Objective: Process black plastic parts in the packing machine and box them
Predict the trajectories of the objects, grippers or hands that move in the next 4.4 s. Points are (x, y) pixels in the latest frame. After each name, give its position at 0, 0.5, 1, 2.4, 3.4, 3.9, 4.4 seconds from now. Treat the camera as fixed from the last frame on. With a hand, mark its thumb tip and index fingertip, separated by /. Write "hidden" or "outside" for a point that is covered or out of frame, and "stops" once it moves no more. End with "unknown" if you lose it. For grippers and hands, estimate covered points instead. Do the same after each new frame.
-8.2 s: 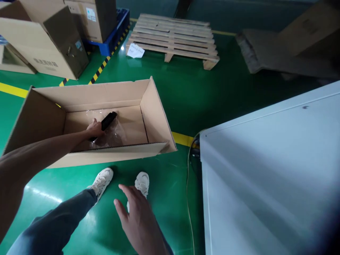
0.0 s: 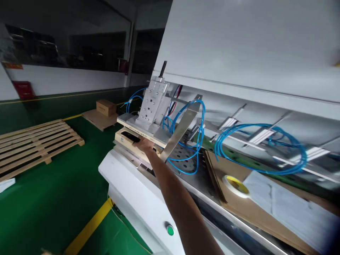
long black plastic part: (133, 138) (135, 137) (117, 210) outside outside outside outside
right hand: (135, 138)/(140, 138) (140, 134)/(141, 138) (113, 214)/(115, 195) outside outside (219, 246)/(216, 241) (220, 246)/(217, 240)

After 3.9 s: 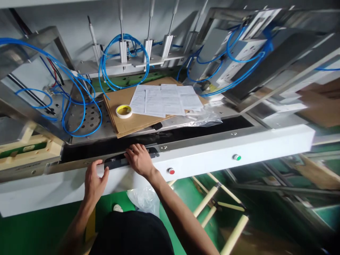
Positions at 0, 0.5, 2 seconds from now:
left hand: (105, 166)/(102, 161) (123, 169)/(123, 159) (119, 167)/(120, 161)
right hand: (125, 154)/(126, 151) (125, 154)/(125, 151) (134, 165)/(133, 167)

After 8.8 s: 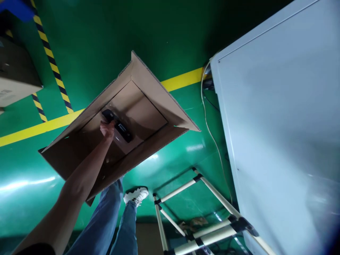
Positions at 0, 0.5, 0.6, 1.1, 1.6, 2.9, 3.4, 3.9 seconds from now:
long black plastic part: hidden (137, 178) outside hidden hidden hidden hidden hidden
right hand: (127, 184)/(132, 177) (135, 243)/(156, 212) outside unknown

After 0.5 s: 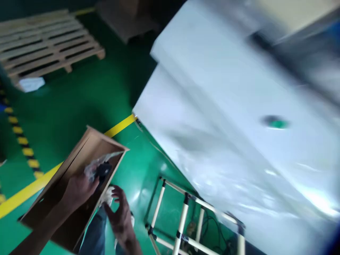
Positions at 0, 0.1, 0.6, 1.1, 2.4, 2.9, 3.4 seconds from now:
long black plastic part: (100, 174) (111, 185) outside hidden outside outside outside
clear plastic bag: (99, 166) (113, 183) hidden hidden outside outside outside
left hand: (97, 175)/(98, 168) (107, 186)/(110, 176) outside unknown
right hand: (106, 205)/(113, 189) (104, 209)/(117, 188) (252, 251)/(226, 217) unknown

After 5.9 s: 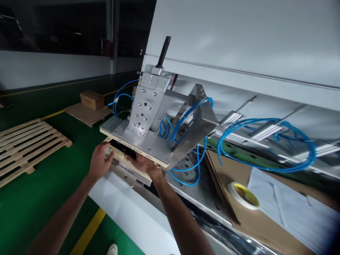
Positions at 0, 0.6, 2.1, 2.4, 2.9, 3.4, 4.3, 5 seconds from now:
left hand: (113, 150)/(111, 145) (110, 177)/(109, 164) outside outside outside outside outside/(181, 239) (180, 241)/(178, 222)
right hand: (130, 152)/(133, 149) (122, 221)/(125, 200) unknown

